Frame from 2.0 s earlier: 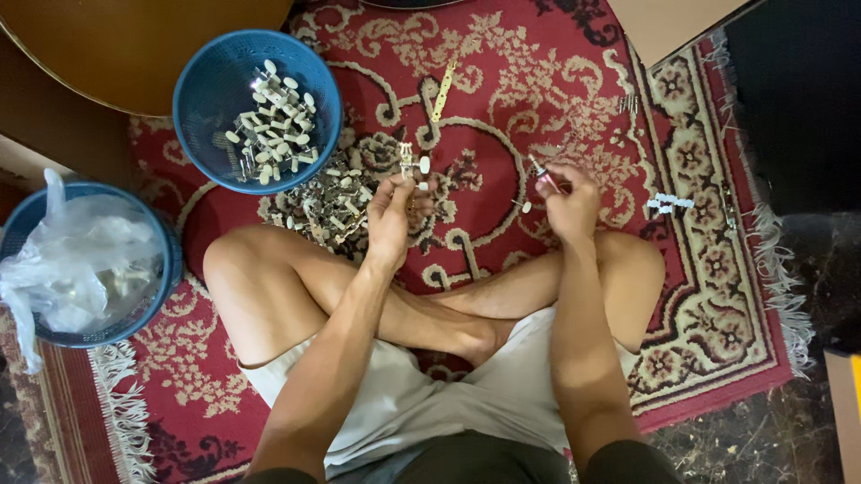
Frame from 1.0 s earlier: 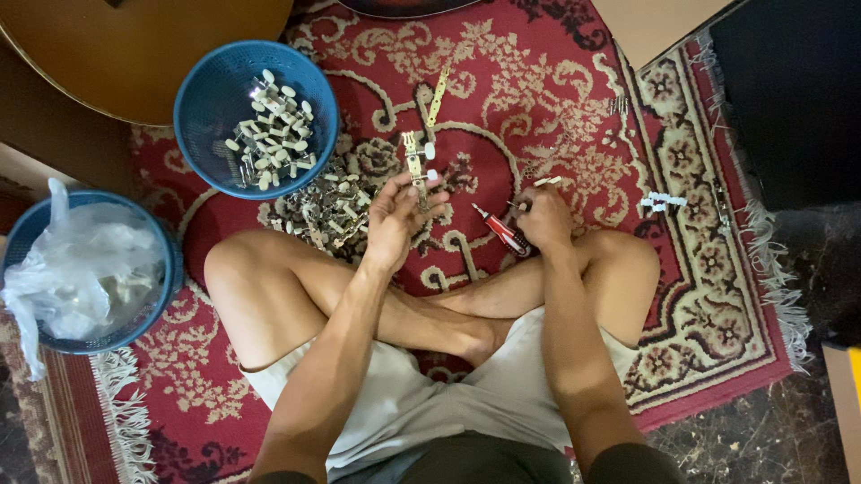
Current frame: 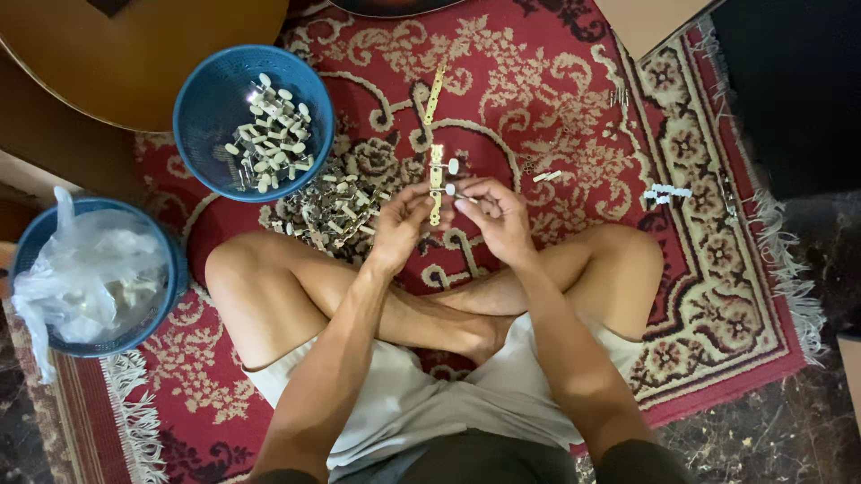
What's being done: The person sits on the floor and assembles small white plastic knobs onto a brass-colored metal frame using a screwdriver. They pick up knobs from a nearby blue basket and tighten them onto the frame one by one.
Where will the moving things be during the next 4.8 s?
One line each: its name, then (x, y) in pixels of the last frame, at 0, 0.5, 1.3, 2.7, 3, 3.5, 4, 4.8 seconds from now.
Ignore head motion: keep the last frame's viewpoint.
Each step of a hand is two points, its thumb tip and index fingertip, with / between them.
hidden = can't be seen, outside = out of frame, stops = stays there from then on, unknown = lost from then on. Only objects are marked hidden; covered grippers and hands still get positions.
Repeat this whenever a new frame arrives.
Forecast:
brass tuner frame with white knobs: (436, 184) (442, 189) (446, 184) (459, 191) (464, 196) (464, 199) (446, 196) (414, 201)
red-handled screwdriver: (493, 224) (493, 224) (493, 224) (493, 224) (493, 224) (493, 224) (493, 224) (475, 207)
left hand: (432, 202)/(437, 184) (441, 207)/(445, 191) (447, 209)/(450, 194) (446, 214)/(452, 196) (454, 220)/(457, 193) (456, 225)/(451, 179) (436, 215)/(439, 177) (392, 174)/(418, 172)
right hand: (457, 202)/(462, 192) (455, 200)/(458, 197) (471, 192)/(476, 188) (479, 187)/(490, 185) (480, 185)/(493, 183) (478, 187)/(491, 185) (488, 199)/(493, 192) (473, 218)/(468, 201)

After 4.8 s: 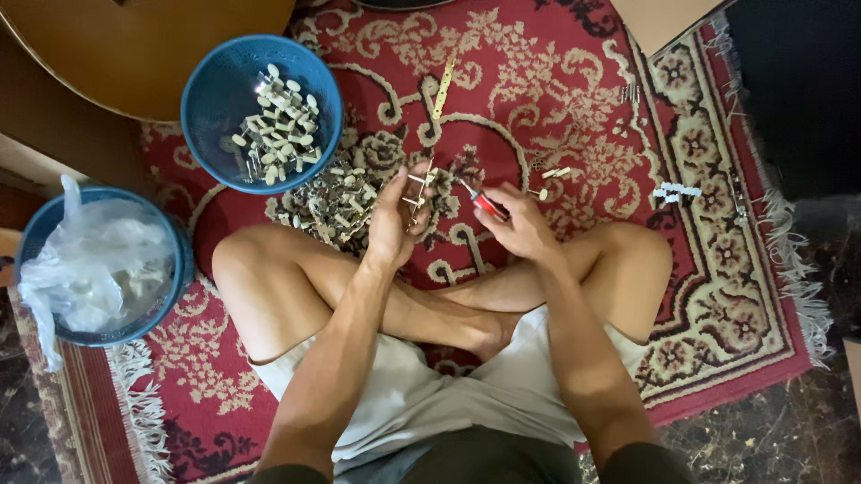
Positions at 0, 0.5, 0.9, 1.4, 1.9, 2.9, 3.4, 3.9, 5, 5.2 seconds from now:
red-handled screwdriver: (484, 203) (472, 208) (472, 206) (467, 205) (467, 208) (464, 213) (458, 209) (452, 206) (459, 218) (460, 218)
left hand: (400, 169)/(426, 167) (406, 167)/(427, 172) (407, 168)/(426, 169) (407, 170)/(425, 173) (411, 171)/(429, 176) (411, 176)/(422, 182) (421, 182)/(433, 196) (422, 181)/(426, 194) (430, 183)/(431, 199) (431, 183)/(431, 198)
right hand: (480, 215)/(475, 197) (459, 216)/(457, 197) (460, 213)/(455, 196) (466, 210)/(459, 203) (462, 212)/(454, 203) (459, 219)/(452, 207) (464, 225)/(444, 207) (459, 220)/(440, 203) (452, 224)/(439, 205) (450, 225)/(441, 205)

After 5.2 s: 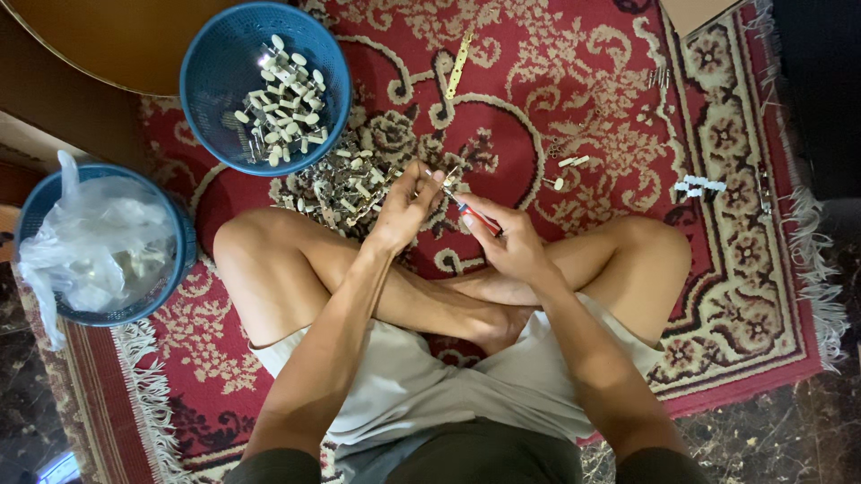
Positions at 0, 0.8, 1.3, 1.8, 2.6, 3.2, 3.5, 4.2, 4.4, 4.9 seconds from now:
brass tuner frame with white knobs: (441, 184) (424, 178) (430, 180) (431, 178) (432, 174) (448, 169) stops
red-handled screwdriver: (474, 215) (484, 197) (484, 204) (494, 212) stops
white knob with metal shaft: (556, 183) (556, 183) (556, 183) (553, 184) (549, 187) (498, 211) (485, 212) stops
left hand: (442, 171)/(442, 187) (406, 156)/(419, 164) (416, 157)/(424, 166) (427, 162)/(429, 162) (426, 174)/(439, 165) (446, 185)/(458, 170) (450, 184)/(457, 170) stops
right hand: (462, 218)/(452, 197) (472, 203)/(475, 186) (481, 213)/(487, 206) (506, 194)/(512, 184) (545, 185)/(547, 181) (482, 199)/(477, 192) (473, 203)/(468, 199) (468, 205)/(468, 192) stops

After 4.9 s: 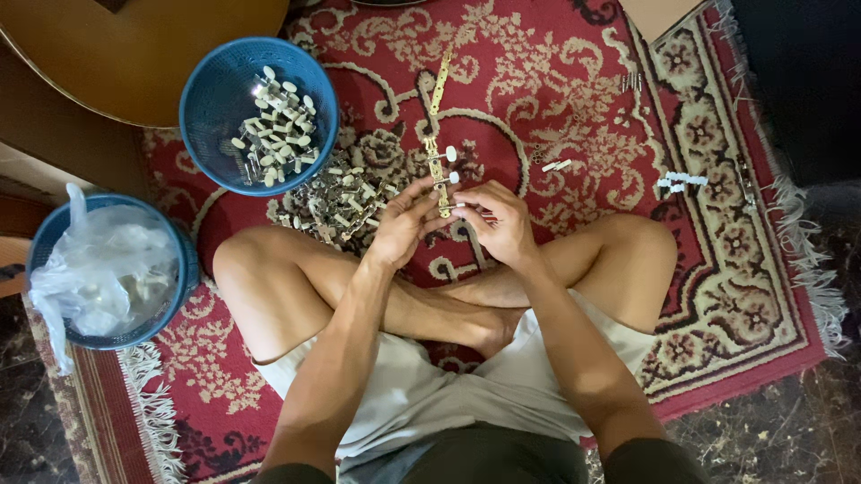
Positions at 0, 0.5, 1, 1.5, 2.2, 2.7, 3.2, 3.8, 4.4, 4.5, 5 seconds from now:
brass tuner frame with white knobs: (439, 177) (441, 179) (442, 179) (408, 168) (429, 165) (435, 162) (436, 163) (427, 160) (449, 177) (448, 176) (457, 182)
white knob with metal shaft: (457, 204) (457, 204) (459, 203) (430, 184) (449, 186) (454, 185) (455, 184) (447, 178) (464, 195) (466, 197) (473, 203)
left hand: (440, 191)/(442, 180) (439, 197)/(441, 185) (454, 215)/(452, 183) (422, 197)/(411, 174) (437, 198)/(427, 172) (443, 197)/(435, 168) (441, 200)/(435, 169) (437, 191)/(434, 165) (457, 209)/(460, 181) (460, 209)/(461, 181) (464, 217)/(470, 191)
right hand: (453, 207)/(449, 196) (454, 204)/(452, 196) (454, 209)/(457, 194) (602, 147)/(604, 143) (632, 112)/(630, 103) (613, 115)/(606, 93) (610, 96)/(608, 101) (532, 136)/(536, 125) (465, 210)/(468, 199) (465, 211)/(464, 200) (462, 211)/(462, 206)

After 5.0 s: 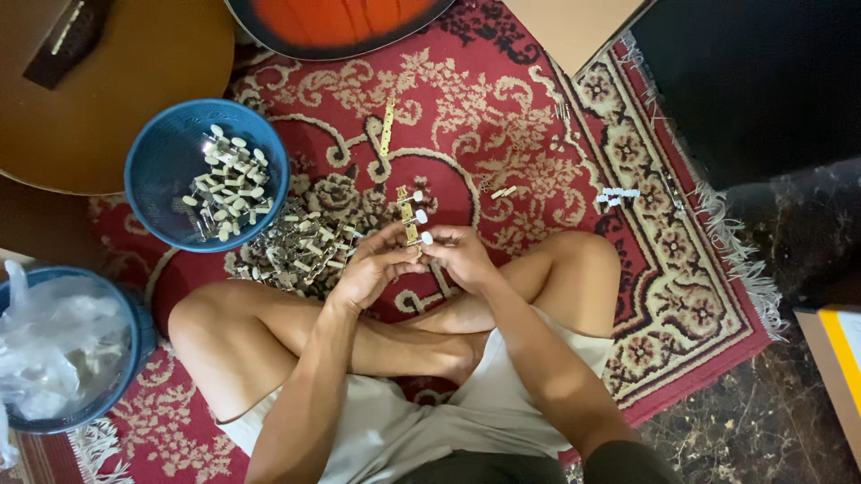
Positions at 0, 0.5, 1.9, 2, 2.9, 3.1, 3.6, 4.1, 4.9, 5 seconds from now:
brass tuner frame with white knobs: (408, 219) (405, 219) (402, 217) (403, 218) (399, 217) (398, 217) (395, 217) (397, 215) (392, 212) (390, 212)
left hand: (418, 251)/(421, 226) (413, 251)/(417, 221) (416, 248)/(411, 225) (418, 250)/(413, 223) (411, 255)/(404, 225) (410, 254)/(403, 224) (405, 253)/(397, 222) stops
right hand: (416, 246)/(416, 241) (420, 244)/(417, 241) (415, 248)/(422, 241) (416, 248)/(422, 239) (413, 253)/(417, 238) (419, 255)/(416, 234) (521, 183)/(523, 177) (490, 179)/(490, 175) (461, 201)/(460, 193) (444, 224)/(443, 215)

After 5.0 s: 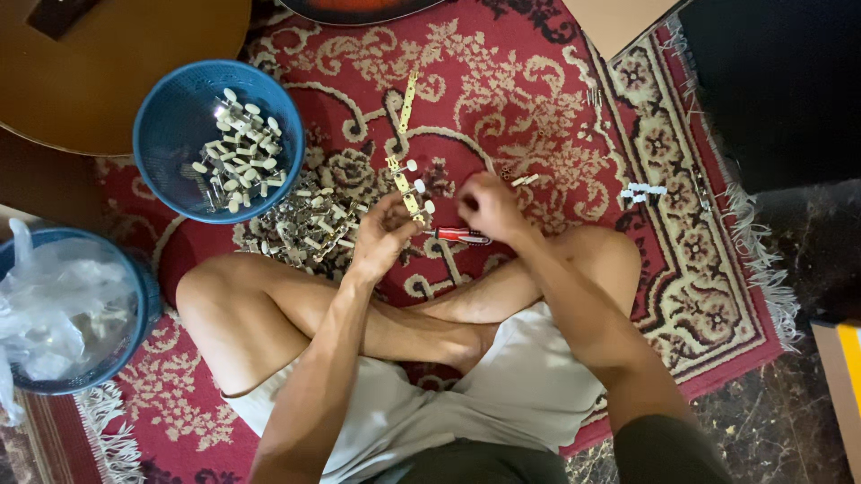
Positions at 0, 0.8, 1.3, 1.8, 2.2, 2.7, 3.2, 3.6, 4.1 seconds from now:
white knob with metal shaft: (426, 207) (426, 209) (439, 208) stops
left hand: (417, 229)/(408, 200) (422, 229)/(409, 198) (434, 233)/(418, 198) (435, 233)/(419, 200) (435, 234)/(418, 202) (425, 220)/(421, 207) stops
right hand: (458, 206)/(458, 197) (463, 197)/(462, 190) (437, 226)/(436, 215) (438, 225)/(442, 215) (432, 222)/(442, 218) (438, 223)/(449, 213) (435, 226)/(447, 206) (435, 226)/(447, 206) (462, 203)/(463, 194)

